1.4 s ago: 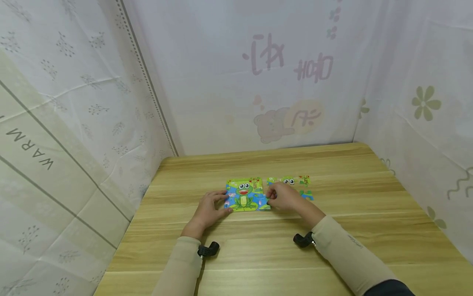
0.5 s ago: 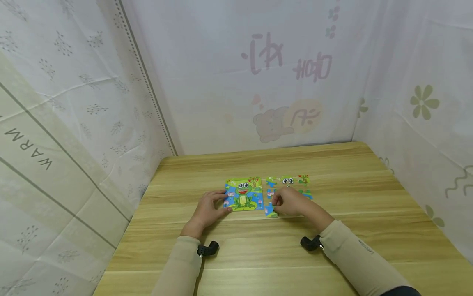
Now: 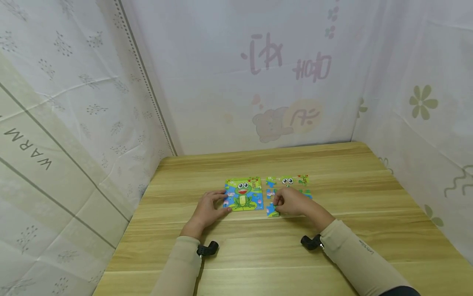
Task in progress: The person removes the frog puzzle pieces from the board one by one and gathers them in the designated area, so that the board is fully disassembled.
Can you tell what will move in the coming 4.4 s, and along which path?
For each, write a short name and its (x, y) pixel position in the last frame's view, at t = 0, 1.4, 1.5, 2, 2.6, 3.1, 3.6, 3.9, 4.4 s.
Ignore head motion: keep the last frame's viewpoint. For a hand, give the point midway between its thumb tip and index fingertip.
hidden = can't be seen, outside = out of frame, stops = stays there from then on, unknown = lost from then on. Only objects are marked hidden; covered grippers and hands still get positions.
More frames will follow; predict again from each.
right hand: (271, 209) (272, 208) (272, 208) (271, 206) (260, 202) (249, 201) (241, 202) stops

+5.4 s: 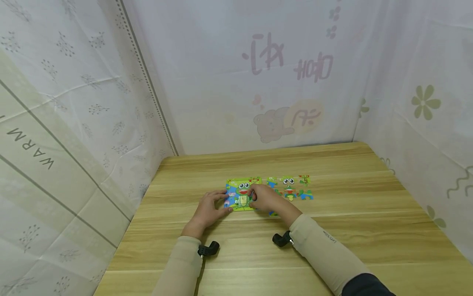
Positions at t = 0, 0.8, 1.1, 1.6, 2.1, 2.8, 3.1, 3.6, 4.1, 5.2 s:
green frog belly puzzle piece: (244, 201) (245, 202) (245, 201) (248, 199) (256, 199) (275, 201) (279, 203) (287, 205) (291, 209) (292, 210)
right hand: (243, 202) (244, 200) (244, 200) (248, 200) (257, 201) (276, 201) (281, 203) (289, 205) (294, 208) (296, 210)

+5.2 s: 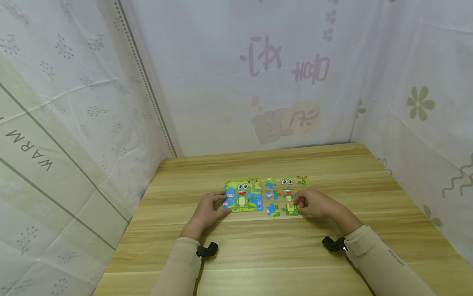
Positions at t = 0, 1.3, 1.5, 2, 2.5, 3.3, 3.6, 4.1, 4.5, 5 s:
right hand: (294, 210) (280, 204) (271, 202) (255, 200) (249, 202) (249, 203) (249, 203) (251, 204) (251, 204) (250, 200)

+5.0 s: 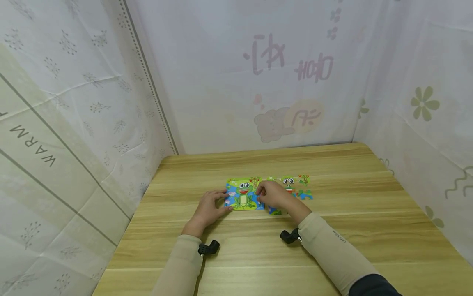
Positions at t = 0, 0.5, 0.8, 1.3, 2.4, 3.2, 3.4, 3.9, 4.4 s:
blue corner puzzle piece with lily pad edge: (258, 203) (259, 200) (266, 199) (279, 199) (306, 205) (310, 208) stops
right hand: (252, 198) (257, 195) (265, 193) (278, 195) (307, 201) stops

